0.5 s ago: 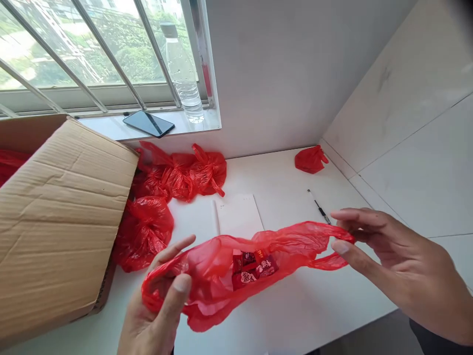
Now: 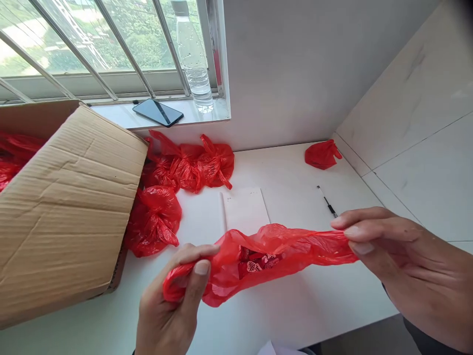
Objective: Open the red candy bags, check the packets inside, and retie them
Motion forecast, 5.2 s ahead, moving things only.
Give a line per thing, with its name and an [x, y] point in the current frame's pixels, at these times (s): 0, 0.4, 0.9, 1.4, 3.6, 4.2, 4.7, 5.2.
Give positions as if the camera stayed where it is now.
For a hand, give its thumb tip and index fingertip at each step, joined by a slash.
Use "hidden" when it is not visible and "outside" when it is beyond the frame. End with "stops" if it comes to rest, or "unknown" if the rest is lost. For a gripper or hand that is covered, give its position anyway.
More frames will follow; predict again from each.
red plastic candy bag: [251, 260] [253, 250] [256, 259] [253, 294] [244, 289] [235, 282] [245, 283] [245, 283]
left hand: [206, 263]/[215, 258] [217, 285]/[205, 238] [265, 302]/[265, 246] [230, 258]/[239, 266] unknown
right hand: [355, 244]/[350, 243] [348, 218]/[343, 217] [246, 281]/[242, 289] [261, 292]/[263, 292] [247, 277]/[232, 257] [249, 281]/[244, 273] [246, 271]/[232, 245] [245, 261]/[242, 253]

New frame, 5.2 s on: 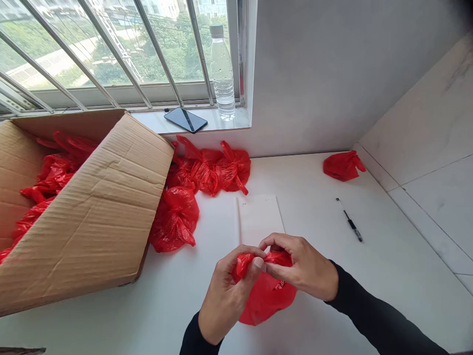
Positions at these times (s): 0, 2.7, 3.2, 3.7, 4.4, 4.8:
red plastic candy bag: [265, 289] hidden hidden [199, 298] [214, 266] [208, 232]

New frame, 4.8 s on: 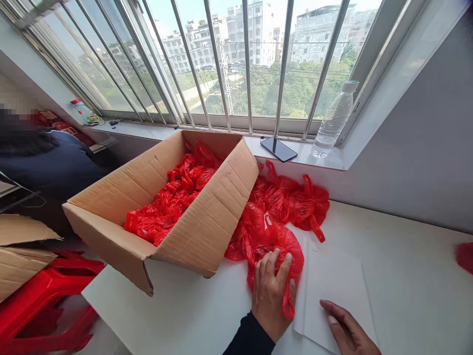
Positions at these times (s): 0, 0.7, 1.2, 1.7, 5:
red plastic candy bag: [279, 254] [271, 237] stops
red plastic candy bag: [466, 256] [466, 256] [466, 256] [466, 256] [314, 335]
left hand: [286, 280]/[290, 254] [305, 288]/[314, 263] [367, 309]/[366, 315] [346, 287]/[359, 303] outside/[309, 331]

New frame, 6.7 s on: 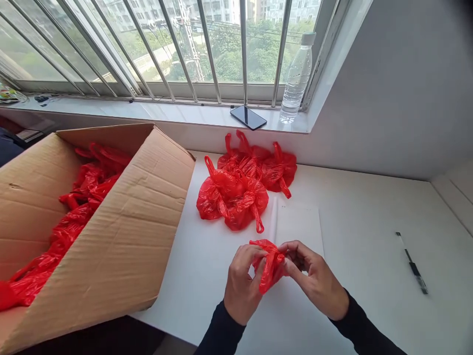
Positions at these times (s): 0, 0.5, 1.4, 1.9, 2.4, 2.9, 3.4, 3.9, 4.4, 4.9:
red plastic candy bag: [270, 264] [261, 259] [263, 256] [264, 257] [270, 262] [270, 260] [262, 264] [264, 259] [256, 265] [249, 266]
left hand: [269, 263]/[272, 261] [246, 257]/[250, 263] [231, 252]/[239, 256] [234, 254]/[241, 246] [241, 270]/[244, 262] [225, 263]/[228, 257] [246, 275]/[239, 268] [250, 284]/[253, 292] [244, 252]/[244, 259] [232, 251]/[232, 252]
right hand: [284, 258]/[278, 254] [322, 241]/[318, 242] [291, 248]/[287, 247] [298, 251]/[297, 254] [304, 259]/[301, 266] [326, 265]/[318, 264] [292, 300]/[275, 304] [287, 265]/[279, 262] [275, 265]/[262, 262] [271, 258]/[255, 244]

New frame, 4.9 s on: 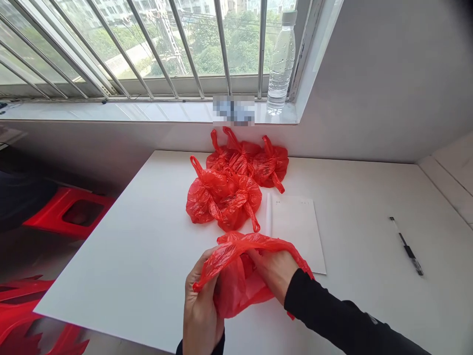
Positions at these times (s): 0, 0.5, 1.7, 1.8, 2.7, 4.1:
red plastic candy bag: [244, 273] [242, 275] [247, 278] [247, 278] [242, 278] [243, 285]
left hand: [221, 262]/[222, 262] [216, 268]/[210, 285] [225, 271]/[228, 254] [227, 274]/[228, 258] [213, 264]/[218, 250] [215, 268]/[222, 251]
right hand: [268, 260]/[250, 247] [275, 259]/[267, 262] [264, 263]/[258, 268] unknown

